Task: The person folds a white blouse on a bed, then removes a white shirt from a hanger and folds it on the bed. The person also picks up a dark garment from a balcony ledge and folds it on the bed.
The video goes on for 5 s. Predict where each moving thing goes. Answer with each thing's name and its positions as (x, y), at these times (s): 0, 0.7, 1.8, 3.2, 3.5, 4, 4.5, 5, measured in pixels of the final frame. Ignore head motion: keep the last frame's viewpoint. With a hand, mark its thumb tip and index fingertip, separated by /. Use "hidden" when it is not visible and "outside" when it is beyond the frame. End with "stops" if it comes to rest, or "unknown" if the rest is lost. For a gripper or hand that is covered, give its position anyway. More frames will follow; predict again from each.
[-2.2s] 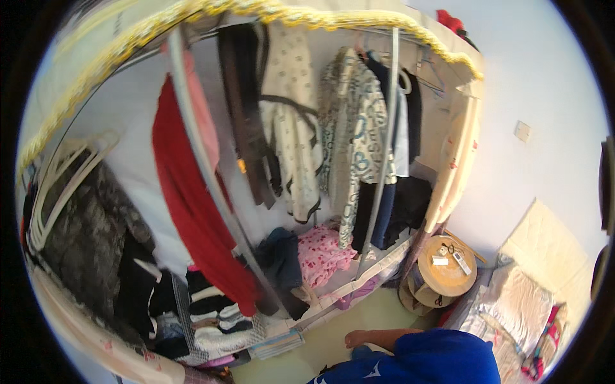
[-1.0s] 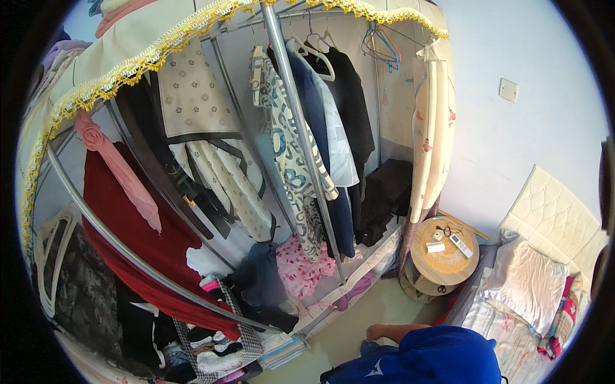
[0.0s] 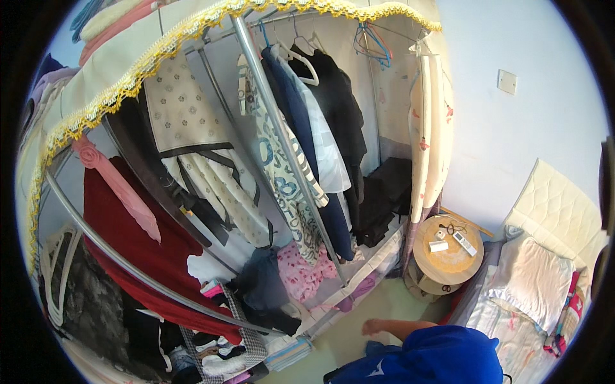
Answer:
cream letter-print shirt: (280, 161) (280, 161) (235, 170) (261, 181) (261, 181) hidden hidden hidden
dark navy polo shirt: (309, 158) (306, 163) (315, 143) (349, 200) (349, 200) hidden hidden hidden
left hand: (289, 344)/(288, 339) (241, 148)/(240, 119) (190, 144)/(199, 130) outside outside outside unknown
right hand: (358, 333)/(360, 333) (279, 89)/(276, 83) (330, 73)/(319, 62) (371, 343)/(376, 341) (321, 352)/(326, 349) outside outside outside

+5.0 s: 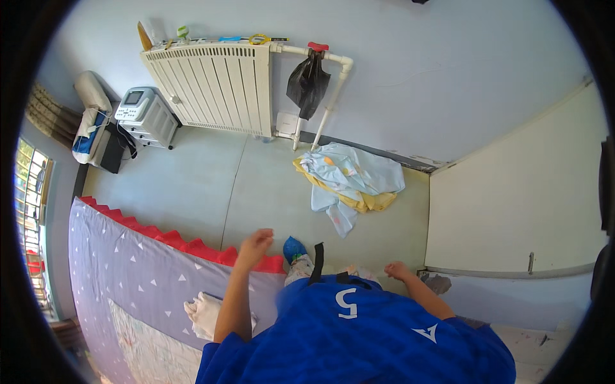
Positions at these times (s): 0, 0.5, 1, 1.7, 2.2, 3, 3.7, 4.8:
left hand: (270, 243)/(270, 236) (261, 251)/(257, 245) (217, 228)/(215, 227) (124, 226)/(127, 228) (128, 233)/(130, 231) (75, 226)/(76, 225) unknown
right hand: (382, 270)/(385, 269) (341, 213)/(342, 212) (291, 166)/(294, 166) (170, 144)/(175, 142) (97, 159)/(98, 159) (73, 153)/(75, 153) (26, 179)/(27, 181) unknown

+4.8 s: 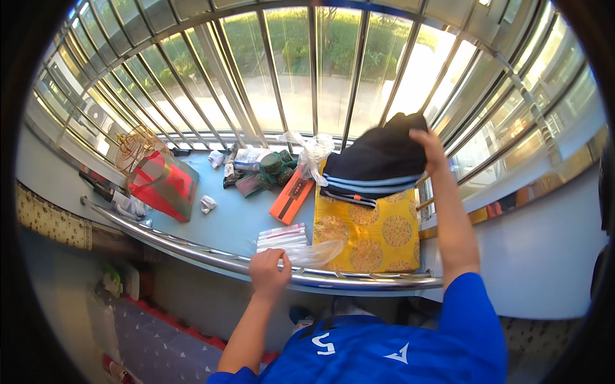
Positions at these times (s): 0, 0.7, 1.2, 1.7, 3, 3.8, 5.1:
dark track pants with light blue stripes: (377, 161) (218, 281) (127, 341) (169, 375) outside outside (199, 379)
left hand: (284, 256)/(283, 254) (89, 314)/(77, 281) (86, 360)/(79, 347) outside outside unknown

